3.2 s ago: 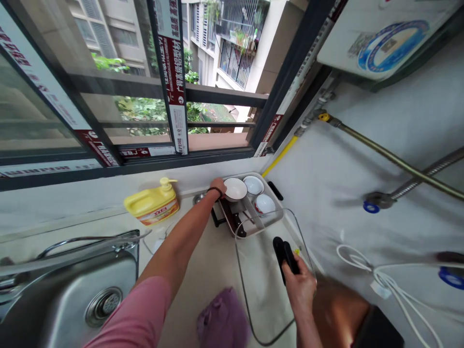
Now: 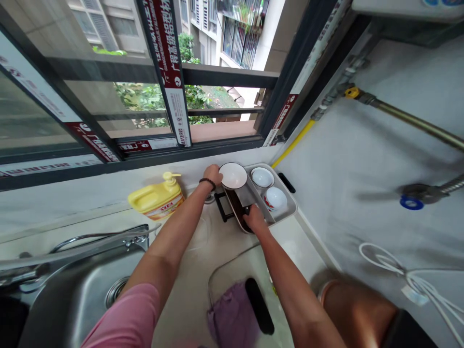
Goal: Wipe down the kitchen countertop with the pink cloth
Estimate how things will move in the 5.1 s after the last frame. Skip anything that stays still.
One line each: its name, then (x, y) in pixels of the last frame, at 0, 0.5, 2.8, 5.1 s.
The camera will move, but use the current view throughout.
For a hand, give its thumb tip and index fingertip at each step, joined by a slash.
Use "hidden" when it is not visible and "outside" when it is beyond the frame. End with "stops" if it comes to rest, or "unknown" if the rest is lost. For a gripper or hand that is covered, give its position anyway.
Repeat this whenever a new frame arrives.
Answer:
white bowl with dark rim: (233, 176) (236, 180) (239, 185) (243, 174)
black-handled knife: (245, 208) (254, 201) (257, 200) (245, 214)
left hand: (217, 177)/(220, 174) (221, 178)/(224, 176) (229, 183)/(229, 181) (230, 177)/(233, 178)
right hand: (246, 217)/(249, 210) (259, 209)/(258, 205) (261, 207)/(261, 200) (271, 179)/(274, 177)

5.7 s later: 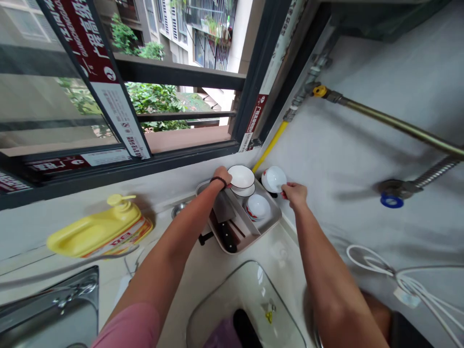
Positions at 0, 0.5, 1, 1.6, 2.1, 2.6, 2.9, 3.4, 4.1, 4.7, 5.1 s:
pink cloth: (222, 337) (222, 337) (222, 337) (222, 337) (222, 337) (222, 337) (222, 337) (222, 337) (222, 337) (222, 337) outside
glass lid with black handle: (245, 314) (245, 314) (245, 314) (245, 314) (245, 314) outside outside (245, 209) (239, 205) stops
small pale blue-white bowl: (274, 179) (254, 202) (226, 208) (220, 199) stops
right hand: (282, 188)/(281, 187) (264, 207)/(261, 203) (238, 212)/(237, 208) (229, 204)/(229, 203) (260, 277)/(266, 262) (252, 343)/(249, 328) (267, 327)/(264, 303) (244, 196)/(243, 190) (239, 194)/(238, 190) (236, 193)/(242, 186) (259, 323)/(259, 296)

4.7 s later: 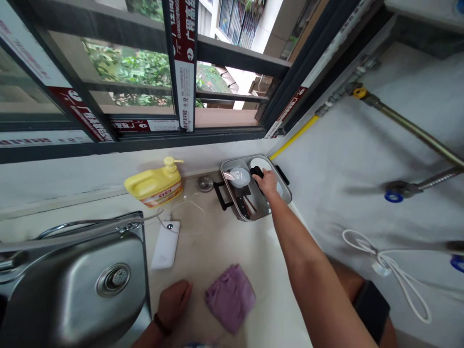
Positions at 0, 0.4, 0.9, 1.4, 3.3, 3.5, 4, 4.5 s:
pink cloth: (231, 297) (235, 293) (218, 219) (211, 206) (212, 222) (213, 239) (193, 304) (206, 227)
left hand: (190, 284)/(185, 298) (231, 308)/(232, 294) (225, 223)/(222, 211) (225, 209)/(220, 197) (224, 229)/(218, 214) (226, 248)/(221, 229) (206, 326)/(206, 293) (216, 235)/(211, 219)
right hand: (255, 174)/(261, 169) (264, 267)/(265, 252) outside outside outside outside outside outside

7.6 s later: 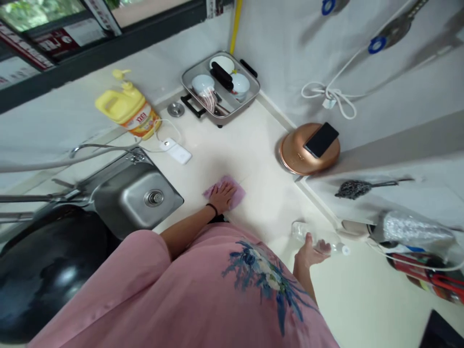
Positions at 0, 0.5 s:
pink cloth: (225, 192) (201, 188)
clear plastic bottle: (318, 240) (254, 203)
left hand: (230, 200)/(235, 189) (209, 193)/(210, 180)
right hand: (310, 234)/(329, 243) (254, 210)/(262, 196)

